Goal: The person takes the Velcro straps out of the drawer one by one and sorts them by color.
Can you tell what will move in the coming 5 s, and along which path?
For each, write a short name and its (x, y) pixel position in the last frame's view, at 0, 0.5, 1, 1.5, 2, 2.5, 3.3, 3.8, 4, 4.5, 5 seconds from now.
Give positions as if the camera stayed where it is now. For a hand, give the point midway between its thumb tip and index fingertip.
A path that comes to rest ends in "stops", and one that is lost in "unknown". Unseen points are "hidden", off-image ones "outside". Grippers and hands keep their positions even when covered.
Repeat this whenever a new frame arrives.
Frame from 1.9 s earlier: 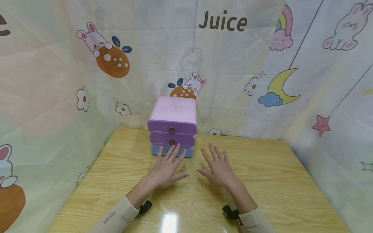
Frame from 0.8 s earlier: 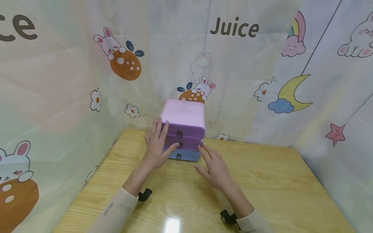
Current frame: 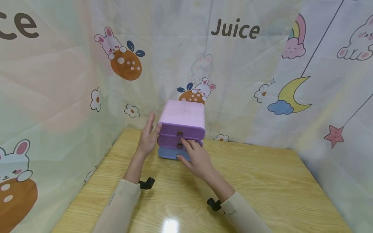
purple plastic drawer: (181, 132) (181, 132) (181, 133) (182, 133) (181, 138) (180, 144) (179, 150) (178, 152) stops
right hand: (180, 148) (177, 147) (181, 142) (181, 142) (180, 147) (179, 153) (178, 160) (176, 164) (174, 162) (183, 138) (186, 144)

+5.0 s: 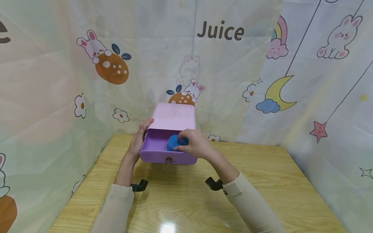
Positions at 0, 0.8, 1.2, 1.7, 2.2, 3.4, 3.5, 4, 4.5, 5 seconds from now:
blue Velcro strap roll: (177, 141) (178, 141) (179, 141) (190, 134) (198, 133) (205, 147) (205, 149) (205, 153) (204, 155) (205, 158)
right hand: (177, 146) (178, 149) (180, 149) (189, 140) (197, 138) (204, 151) (205, 153) (205, 157) (204, 158) (204, 143)

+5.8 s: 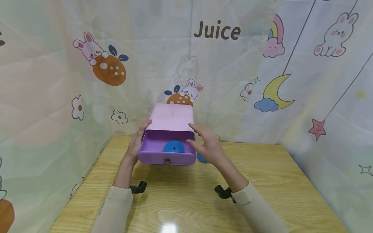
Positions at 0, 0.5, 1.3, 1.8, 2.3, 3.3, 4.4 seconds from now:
blue Velcro strap roll: (174, 148) (174, 148) (174, 148) (174, 148) (174, 145) (192, 139) (205, 155)
right hand: (189, 133) (181, 143) (177, 153) (176, 154) (176, 151) (195, 146) (206, 160)

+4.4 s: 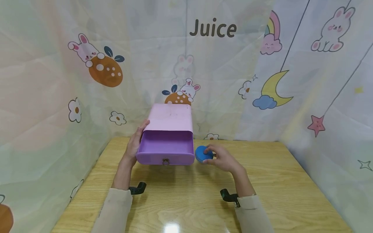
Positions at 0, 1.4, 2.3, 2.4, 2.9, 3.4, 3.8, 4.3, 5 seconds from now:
blue Velcro strap roll: (204, 154) (206, 167) stops
right hand: (205, 159) (207, 172) (202, 145) (201, 144) (196, 145) (184, 153) (179, 155) (167, 171) (166, 171)

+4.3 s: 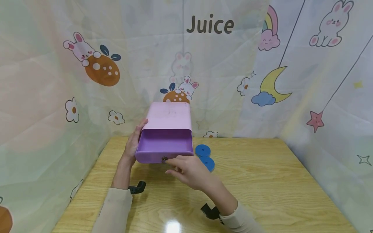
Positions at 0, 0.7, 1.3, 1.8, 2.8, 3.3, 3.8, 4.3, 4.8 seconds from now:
purple plastic drawer: (164, 157) (165, 156) (164, 156) (165, 150) (167, 137) (168, 135) stops
right hand: (166, 170) (165, 170) (165, 165) (166, 158) (166, 144) (167, 142) (167, 139) (167, 139) (166, 144)

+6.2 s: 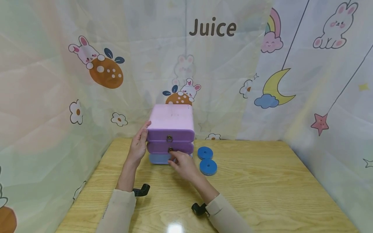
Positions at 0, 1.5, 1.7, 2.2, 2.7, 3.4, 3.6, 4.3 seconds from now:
purple plastic drawer: (170, 148) (170, 148) (170, 148) (170, 148) (170, 150) (170, 152) (169, 152) (170, 157)

